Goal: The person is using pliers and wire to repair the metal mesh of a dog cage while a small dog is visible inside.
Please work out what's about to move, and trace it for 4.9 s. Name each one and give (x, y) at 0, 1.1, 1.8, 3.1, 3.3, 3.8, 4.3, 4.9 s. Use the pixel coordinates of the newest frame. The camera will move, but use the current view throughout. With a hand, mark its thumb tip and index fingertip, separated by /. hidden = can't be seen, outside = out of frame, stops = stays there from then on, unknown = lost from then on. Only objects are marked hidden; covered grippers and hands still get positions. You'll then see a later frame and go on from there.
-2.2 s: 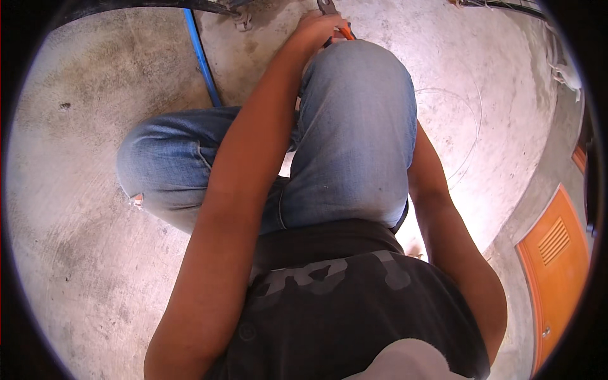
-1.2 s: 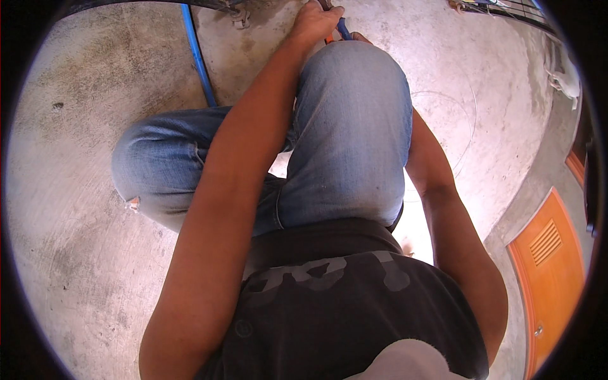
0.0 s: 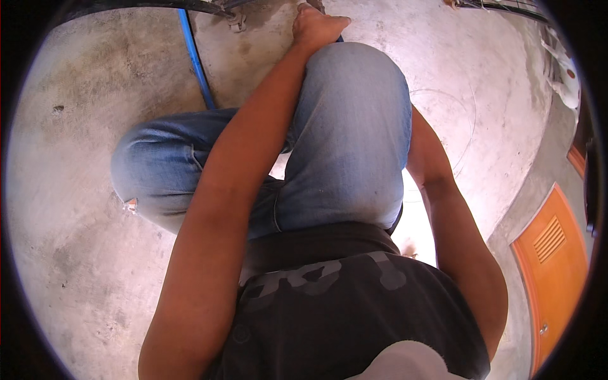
orange and blue pliers: (323, 17) (335, 39) (324, 31) (326, 27) (327, 32) (352, 36) (353, 2) (347, 12)
left hand: (349, 21)/(309, 15) (339, 9)/(336, 22) (336, 5)/(334, 15) outside/(333, 12) (326, 1)/(323, 10) outside/(184, 6) outside outside
right hand: (347, 51)/(349, 47) (359, 56)/(362, 51) (336, 51)/(339, 44) (359, 57)/(364, 48) (356, 59)/(361, 49) (357, 60)/(363, 50) (359, 12)/(372, 2) (362, 17)/(368, 4)

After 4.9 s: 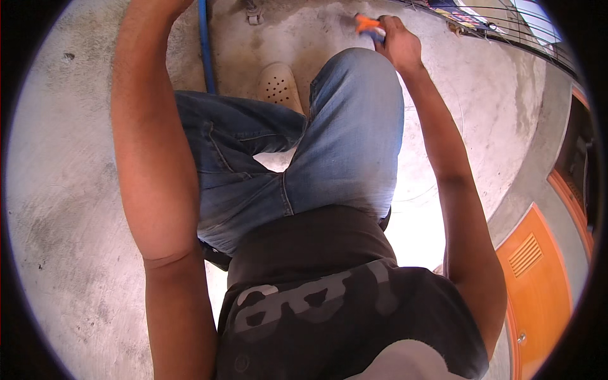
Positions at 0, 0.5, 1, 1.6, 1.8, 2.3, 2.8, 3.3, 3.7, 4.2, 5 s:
orange and blue pliers: (368, 26) (376, 14) (364, 16) (375, 39) (387, 63) (383, 69) (388, 74) (398, 86) stops
left hand: outside outside outside outside outside outside outside outside outside (243, 8)/(220, 7) outside
right hand: (375, 33)/(382, 22) (386, 25)/(395, 17) (381, 27)/(389, 15) (380, 48)/(390, 47) (387, 74)/(391, 75) (368, 84)/(379, 80) (370, 71)/(382, 72) (458, 23)/(452, 18) (451, 20)/(445, 15) (429, 34)/(425, 34) (390, 32)/(388, 36)

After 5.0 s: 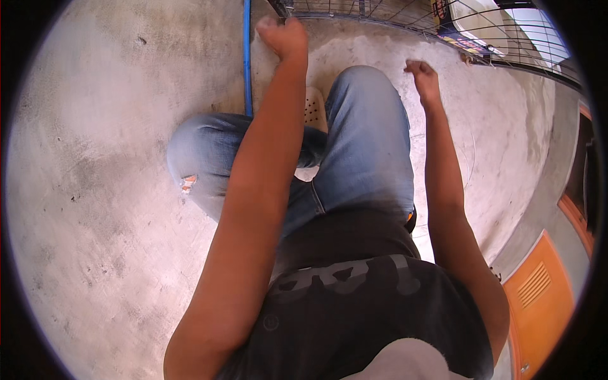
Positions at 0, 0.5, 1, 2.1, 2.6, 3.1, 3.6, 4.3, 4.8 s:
orange and blue pliers: (413, 108) (413, 108) (413, 108) (413, 108) (413, 108) (398, 96) (405, 121) (455, 135) (454, 122)
coil of thin wire: (437, 166) (437, 166) hidden (414, 179) (431, 152) (444, 122) (459, 147) (463, 155) (457, 149)
left hand: (292, 14)/(277, 13) (296, 4)/(305, 16) (291, 13)/(297, 10) (290, 26)/(289, 32) (378, 64)/(376, 64) (383, 68)/(386, 69) (434, 88)/(436, 88) (436, 82)/(437, 83) (425, 73)/(427, 72)
right hand: (406, 60)/(405, 64) (403, 112)/(403, 114) (406, 118)/(408, 119) (465, 157)/(472, 157) (434, 96)/(430, 88) (395, 104)/(411, 92) (396, 132)/(400, 124) (437, 159)/(424, 127) (438, 147)/(424, 119)

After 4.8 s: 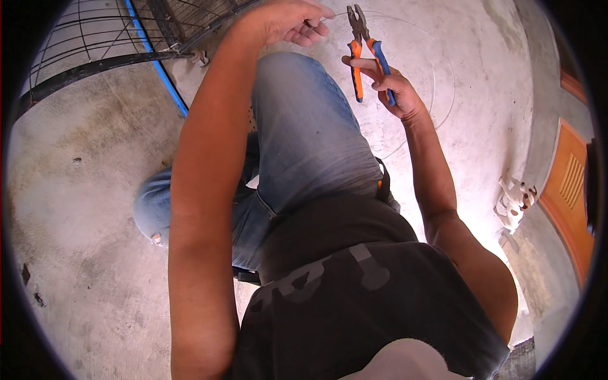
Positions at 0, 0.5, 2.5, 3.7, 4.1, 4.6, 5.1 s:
orange and blue pliers: (367, 52) (347, 61) (346, 117) (339, 106) (337, 105) (334, 106) (336, 98)
coil of thin wire: (389, 81) (376, 80) (379, 126) (370, 125) (367, 127) (366, 128) (363, 112)
left hand: (320, 20)/(329, 17) (307, 24)/(319, 18) (325, 54)/(311, 75) (320, 48)/(305, 70) (319, 48)/(303, 70) (315, 50)/(303, 69) (244, 33)/(252, 29)
right hand: (381, 87)/(352, 65) (344, 85)/(346, 82) (357, 126)/(347, 103) (349, 107)/(343, 96) (347, 106)/(343, 92) (344, 107)/(339, 94) (347, 99)/(340, 96)

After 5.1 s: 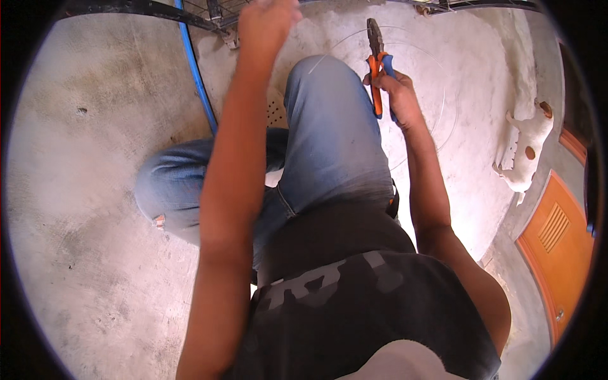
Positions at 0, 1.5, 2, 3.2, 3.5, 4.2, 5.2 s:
orange and blue pliers: (380, 66) (376, 96) (371, 128) (375, 127) hidden hidden hidden
coil of thin wire: (394, 90) (395, 143) (396, 168) stops
short cut piece of wire: hidden hidden (361, 99) (253, 89) (259, 73) (253, 74) hidden
left hand: (295, 4)/(299, 5) (379, 111)/(372, 111) (356, 93)/(360, 89) (270, 94)/(269, 88) (268, 80)/(270, 74) (257, 82)/(255, 72) (289, 69)/(292, 59)
right hand: (377, 80)/(368, 80) (351, 127)/(352, 130) (352, 154)/(351, 158) (368, 141)/(383, 145) (289, 72)/(298, 64) (256, 58)/(255, 49) (307, 72)/(313, 66)

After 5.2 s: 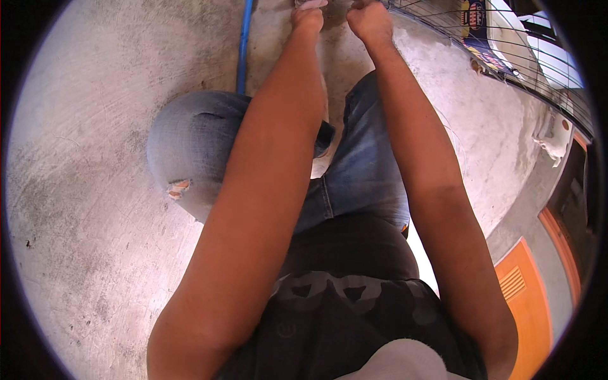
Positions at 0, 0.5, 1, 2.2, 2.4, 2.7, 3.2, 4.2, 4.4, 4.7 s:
left hand: (317, 13)/(323, 3) outside outside outside outside outside outside outside outside outside
right hand: (353, 15)/(358, 12) outside outside outside outside outside outside (288, 4)/(300, 4) outside (297, 2)/(302, 3)

